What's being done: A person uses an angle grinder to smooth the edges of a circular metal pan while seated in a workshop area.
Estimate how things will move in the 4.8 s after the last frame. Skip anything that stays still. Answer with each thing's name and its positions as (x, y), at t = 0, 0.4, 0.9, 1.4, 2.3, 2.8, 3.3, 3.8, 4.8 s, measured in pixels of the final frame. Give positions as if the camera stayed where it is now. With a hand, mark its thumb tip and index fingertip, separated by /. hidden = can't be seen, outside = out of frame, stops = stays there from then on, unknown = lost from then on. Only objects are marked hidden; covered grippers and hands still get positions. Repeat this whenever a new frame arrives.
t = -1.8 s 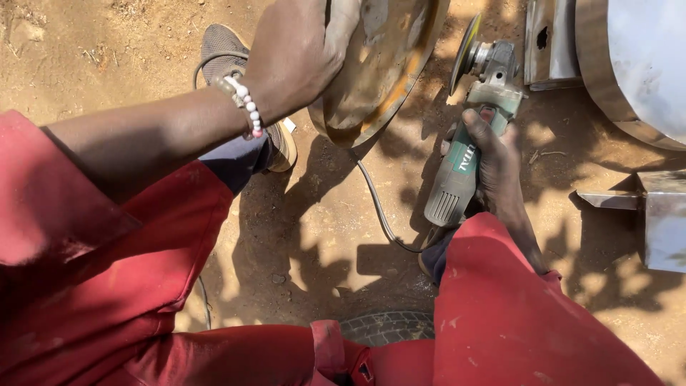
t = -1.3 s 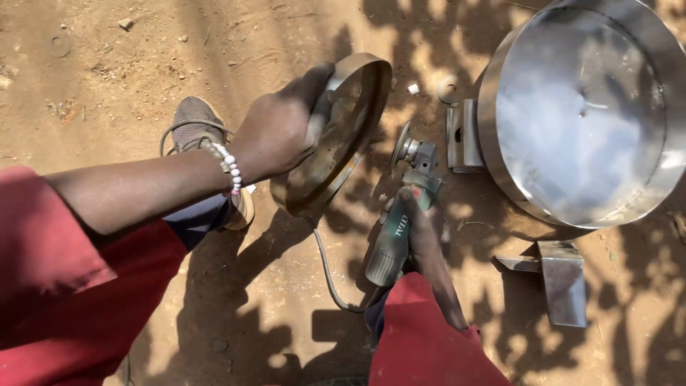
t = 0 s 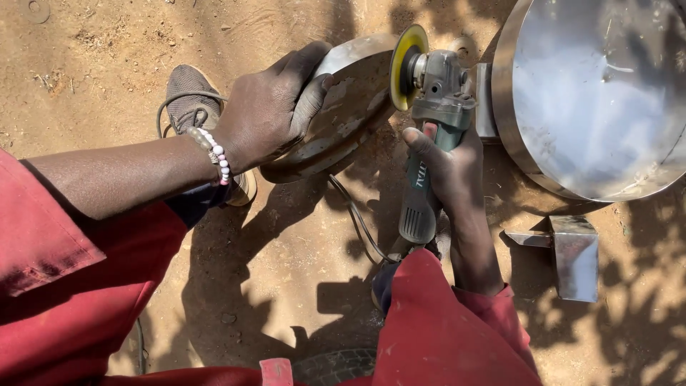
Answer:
small round metal pan: (338, 107) (338, 108) (342, 114) (348, 113) (337, 108) (325, 100) stops
green angle grinder with yellow disc: (434, 134) (458, 145) (471, 149) (475, 144) (451, 134) (430, 145) (415, 134) stops
left hand: (324, 82)/(325, 49) (322, 90)/(326, 54) (327, 101)/(331, 67) (324, 108)/(330, 69) (318, 86)/(321, 50) (305, 56)/(308, 41) (299, 52)/(295, 47) (302, 59)/(302, 39) (304, 61)/(307, 42)
right hand: (410, 131)/(430, 121) (419, 142)/(441, 129) (425, 145)/(453, 107) (450, 131)/(469, 124) (426, 130)/(441, 115) (404, 129)/(418, 119) (397, 116)/(416, 102) (416, 158)/(414, 117) (391, 134)/(400, 127)

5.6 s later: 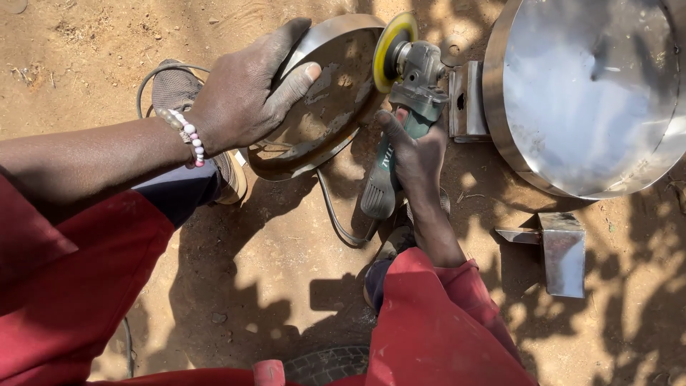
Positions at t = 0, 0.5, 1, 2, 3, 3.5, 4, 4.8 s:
green angle grinder with yellow disc: (404, 125) (430, 136) (430, 136) (449, 137) (432, 148) (435, 142) (418, 143) (410, 128)
left hand: (312, 71)/(302, 26) (287, 92)/(279, 65) (298, 101)/(285, 64) (312, 113)/(303, 71) (302, 107)/(295, 66) (294, 100)/(291, 66) (271, 93)/(277, 63) (275, 95)/(279, 63)
right hand: (384, 114)/(393, 121) (418, 120)/(425, 118) (401, 132)/(419, 127) (393, 144)/(458, 107) (424, 124)/(424, 128) (424, 119)/(425, 116) (403, 124)/(409, 121) (387, 115)/(404, 108)

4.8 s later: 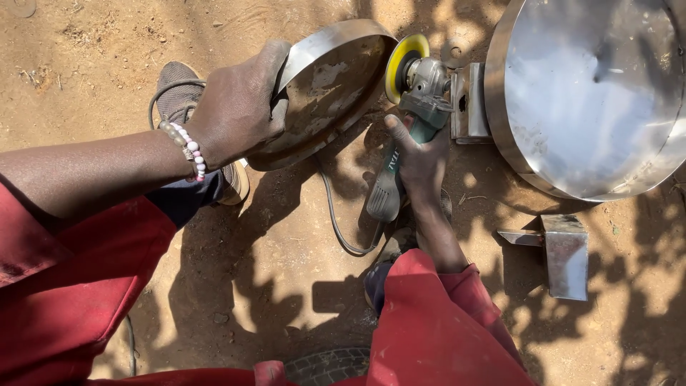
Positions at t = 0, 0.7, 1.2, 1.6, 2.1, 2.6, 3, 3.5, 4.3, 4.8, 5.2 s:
small round metal pan: (324, 94) (320, 91) (308, 84) (303, 76) (305, 91) (324, 79) (338, 105) (325, 107) (324, 88) stops
green angle grinder with yellow disc: (413, 131) (408, 140) (432, 177) (418, 174) (417, 178) (413, 179) (419, 177) (416, 178) (427, 159) (410, 141) (417, 128)
left hand: (279, 98)/(283, 67) (273, 93)/(269, 66) (244, 84)/(246, 59) (257, 35)/(257, 38) (286, 29)/(276, 45) (309, 49)/(277, 36) (324, 99)/(287, 79) (313, 78)/(282, 67) (287, 77)/(270, 63) (263, 90)/(265, 61) (291, 92)/(270, 70)
right hand: (390, 118)/(407, 111) (386, 123)/(401, 115) (424, 152)/(427, 167) (407, 154)/(419, 159) (405, 157)/(427, 147) (402, 162)/(417, 151) (400, 168)/(415, 156) (401, 172)/(406, 156) (421, 143)/(413, 152) (400, 114)/(407, 122) (401, 108)/(413, 112)

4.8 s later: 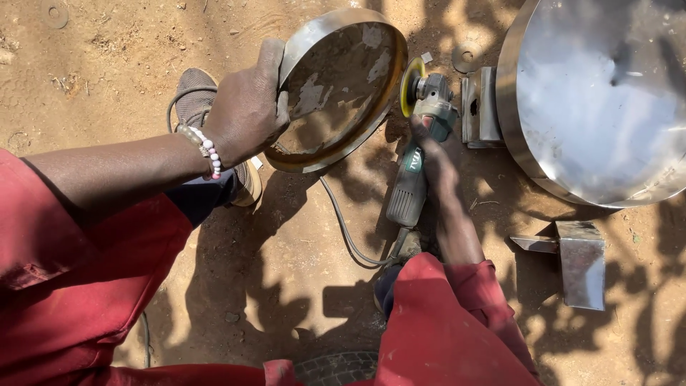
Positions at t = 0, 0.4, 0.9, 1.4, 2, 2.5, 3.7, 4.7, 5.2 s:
small round metal pan: (338, 91) (337, 94) (333, 96) (339, 101) (335, 104) (328, 105) (343, 96) stops
green angle grinder with yellow disc: (421, 145) (429, 132) (428, 125) (447, 135) (440, 141) (416, 133) (422, 160) (418, 143) (416, 130)
left hand: (276, 95)/(279, 67) (303, 96)/(283, 75) (301, 101)/(285, 78) (294, 103)/(292, 84) (302, 114)/(294, 84) (292, 111)/(294, 82) (293, 102)/(285, 77) (301, 103)/(292, 75) (298, 105)/(293, 77)
right hand: (412, 118)/(418, 126) (412, 112)/(424, 116) (385, 130)/(418, 108) (414, 130)/(428, 111) (387, 148)/(431, 109) (366, 156)/(426, 114) (411, 134)/(418, 140) (404, 125)/(415, 134) (398, 115)/(414, 113)

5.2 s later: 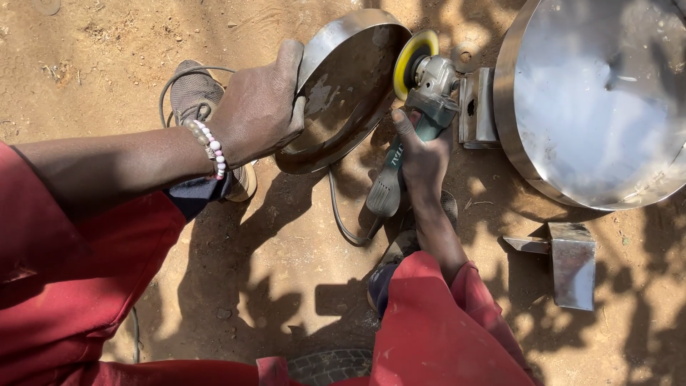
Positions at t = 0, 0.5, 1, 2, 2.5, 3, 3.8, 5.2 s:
small round metal pan: (345, 91) (339, 93) (337, 94) (345, 92) (347, 95) (342, 91) (341, 94) (325, 82)
green angle grinder with yellow disc: (415, 129) (412, 119) (411, 122) (424, 133) (428, 140) (446, 138) (454, 132) (465, 170)
left hand: (298, 100)/(293, 72) (297, 100)/(292, 71) (305, 100)/(294, 73) (294, 99)/(291, 71) (303, 101)/(294, 75) (279, 93)/(284, 67) (281, 97)/(286, 70) (294, 50)/(285, 15)
right hand: (397, 113)/(413, 112) (371, 117)/(411, 110) (369, 125)/(410, 104) (400, 121)/(427, 118) (412, 120)/(427, 131) (420, 128)/(437, 123) (407, 131)/(435, 107) (452, 158)/(451, 145)

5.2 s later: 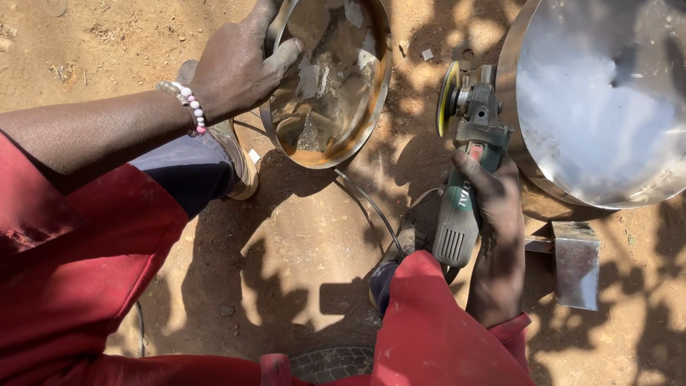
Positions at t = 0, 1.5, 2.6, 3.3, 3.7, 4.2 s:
small round metal pan: (327, 77) (347, 96) (345, 98) (343, 102) (340, 97) (348, 100)
green angle grinder with yellow disc: (469, 166) (465, 146) (473, 138) (454, 135) (471, 135) (462, 136)
left hand: (295, 45)/(286, 9) (326, 97)/(331, 58) (315, 102)/(322, 68) (314, 105)/(329, 68) (315, 96)/(317, 69) (312, 107)/(329, 70)
right hand: (456, 153)/(455, 141) (450, 137)/(461, 129) (430, 138)/(478, 120) (403, 142)/(459, 113) (433, 130)/(468, 113) (418, 140)/(467, 111)

